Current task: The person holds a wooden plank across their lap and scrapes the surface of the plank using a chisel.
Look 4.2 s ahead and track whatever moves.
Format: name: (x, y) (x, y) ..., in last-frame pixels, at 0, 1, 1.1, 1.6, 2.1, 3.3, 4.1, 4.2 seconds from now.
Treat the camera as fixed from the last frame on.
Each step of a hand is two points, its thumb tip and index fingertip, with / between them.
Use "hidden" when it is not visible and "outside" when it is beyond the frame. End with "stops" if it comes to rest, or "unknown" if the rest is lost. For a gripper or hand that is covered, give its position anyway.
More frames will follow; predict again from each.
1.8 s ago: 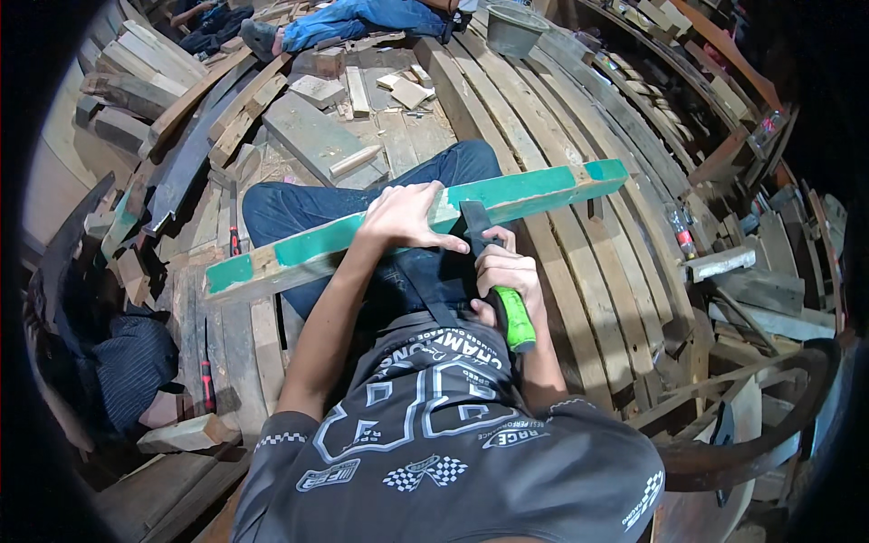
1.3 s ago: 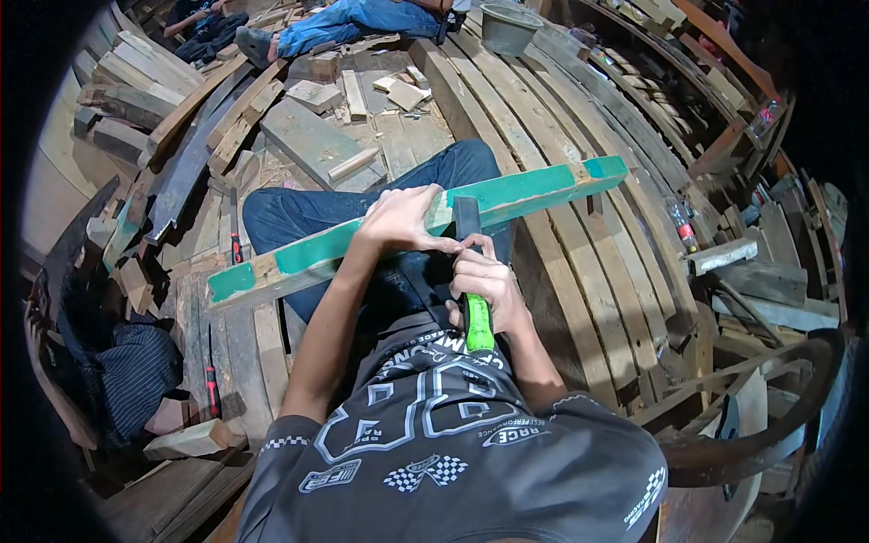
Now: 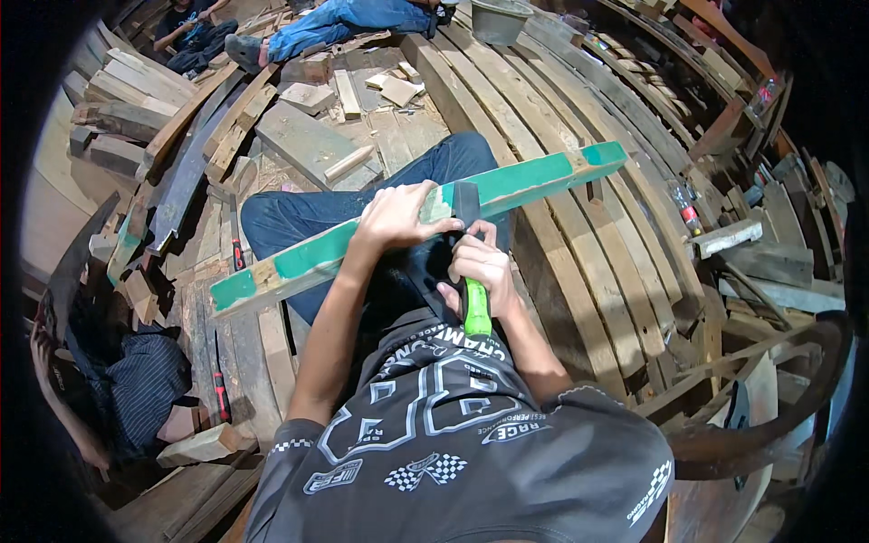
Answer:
green-handled chisel: (472, 259) (465, 249) (454, 243) (471, 266) (472, 258) (472, 272) stops
right hand: (442, 284)/(460, 278) (434, 276)/(452, 268) (426, 270)/(445, 260) (439, 292)/(462, 282) (440, 282)/(460, 270) (438, 293)/(465, 281) (436, 283)/(460, 272) (436, 283)/(460, 273)

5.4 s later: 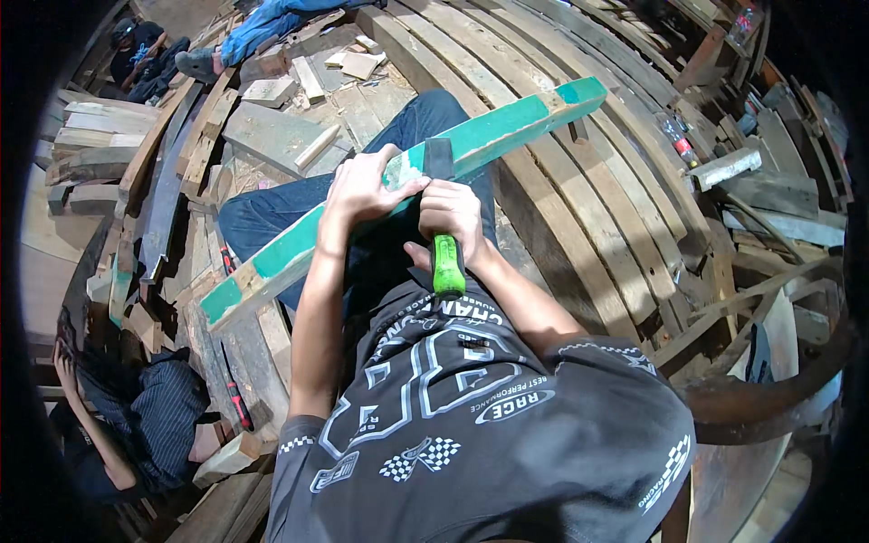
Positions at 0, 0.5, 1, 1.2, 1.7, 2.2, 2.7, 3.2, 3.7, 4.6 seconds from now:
green-painted wooden plank: (402, 179) (401, 181) (400, 179) (400, 180) (401, 179) (399, 180) (399, 180) (398, 179) (390, 184) (388, 191)
left hand: (425, 182)/(394, 160) (424, 180)/(394, 161) (423, 187)/(395, 157) (421, 183)/(398, 157) (416, 180)/(398, 155) (421, 175)/(397, 157) (425, 181)/(400, 154) (428, 183)/(397, 152) (430, 185)/(398, 154) (428, 157)/(406, 152)

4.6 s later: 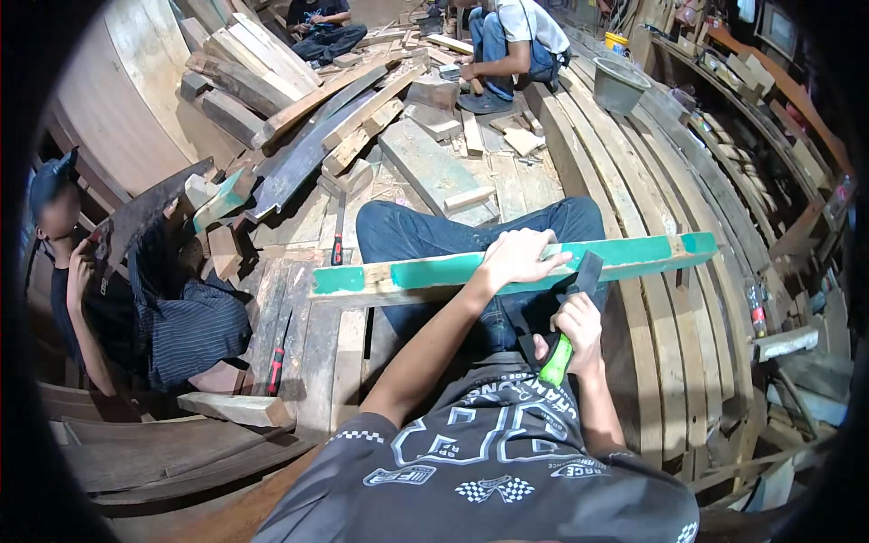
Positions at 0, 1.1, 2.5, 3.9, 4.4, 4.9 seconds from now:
green-handled chisel: (570, 320) (552, 322) (558, 318) (536, 297) (558, 297) (612, 261)
left hand: (569, 256)/(548, 242) (578, 237)/(575, 230) (605, 238)/(589, 231) (528, 222)/(512, 213) stops
right hand: (535, 330)/(556, 323) (522, 353)/(532, 327) (524, 339)/(541, 330) (504, 308)/(511, 300) (528, 304)/(536, 294) (577, 262)/(586, 250)

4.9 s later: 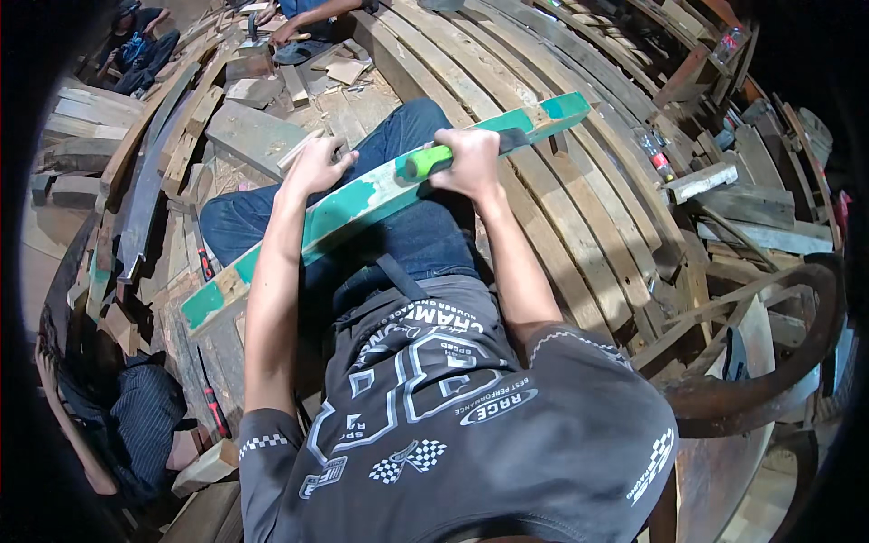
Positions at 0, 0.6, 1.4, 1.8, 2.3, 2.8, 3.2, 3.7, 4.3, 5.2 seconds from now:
green-handled chisel: (462, 153) (434, 197) (470, 180) (479, 182) (509, 155) (531, 145) (522, 150) (478, 178) (518, 143) (494, 169)
right hand: (423, 169)/(428, 153) (409, 215)/(410, 198) (439, 181)/(461, 174) (445, 185)/(467, 181) (471, 162)/(492, 158) (487, 147)/(511, 142) (476, 157)/(500, 148) (458, 191)/(471, 169) (480, 154)/(502, 143) (466, 175)/(483, 161)

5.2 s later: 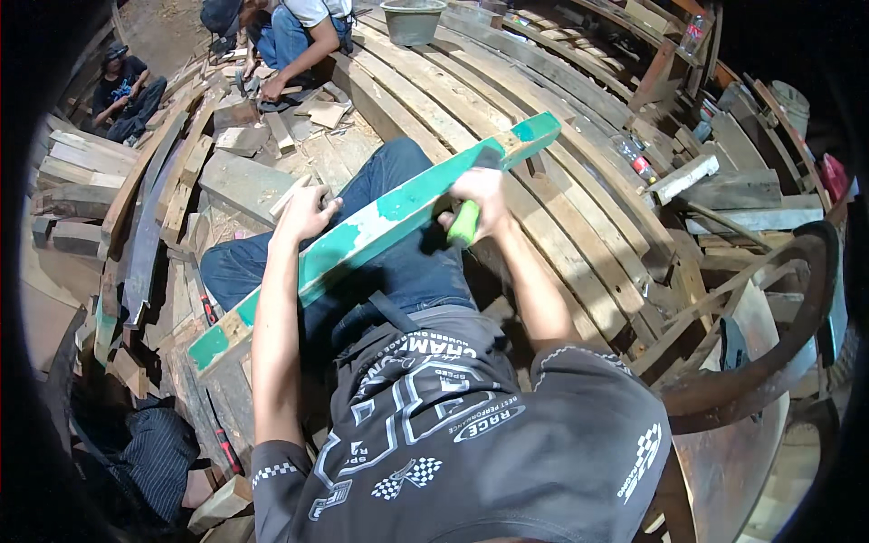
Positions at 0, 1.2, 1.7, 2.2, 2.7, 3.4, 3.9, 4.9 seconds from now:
green-handled chisel: (474, 198) (505, 174) (483, 171) (460, 194) (497, 159) (501, 163) (493, 171) (529, 161)
right hand: (448, 207)/(463, 192) (471, 181)/(491, 171) (451, 192)/(460, 169) (443, 210)/(449, 188) (459, 171)/(477, 163) (468, 167)/(486, 159) (460, 178)/(476, 165) (485, 164)/(507, 164)

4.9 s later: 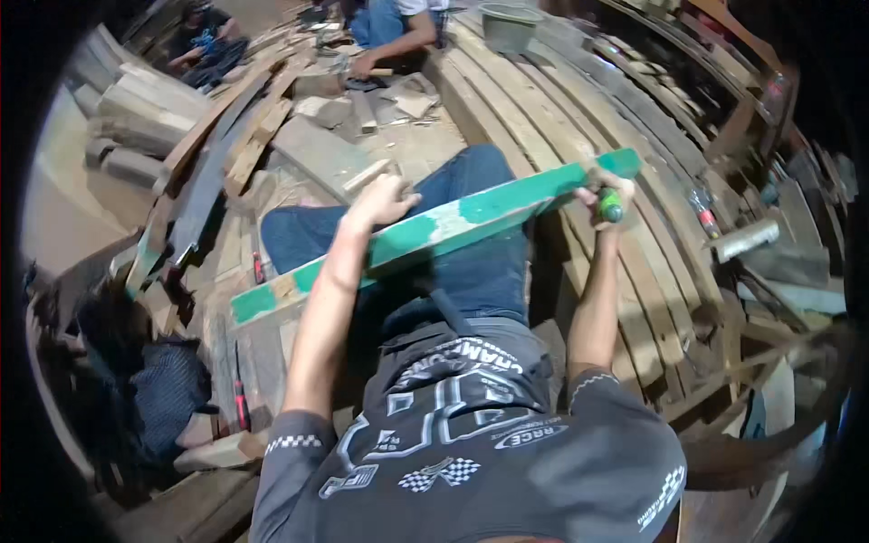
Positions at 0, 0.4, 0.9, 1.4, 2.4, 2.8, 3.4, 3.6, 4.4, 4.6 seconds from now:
green-handled chisel: (606, 193) (586, 184) (562, 207) (564, 195) (557, 207) (568, 207) (575, 201) (571, 216) (552, 245) (511, 273)
right hand: (564, 188)/(584, 192) (545, 184)/(573, 184) (533, 204)/(559, 199) (525, 207)/(545, 196) (529, 215)/(545, 201) (535, 210)/(553, 200) (545, 213)/(557, 193) (544, 222)/(557, 209) (514, 255)/(540, 244) (476, 302)/(500, 279)

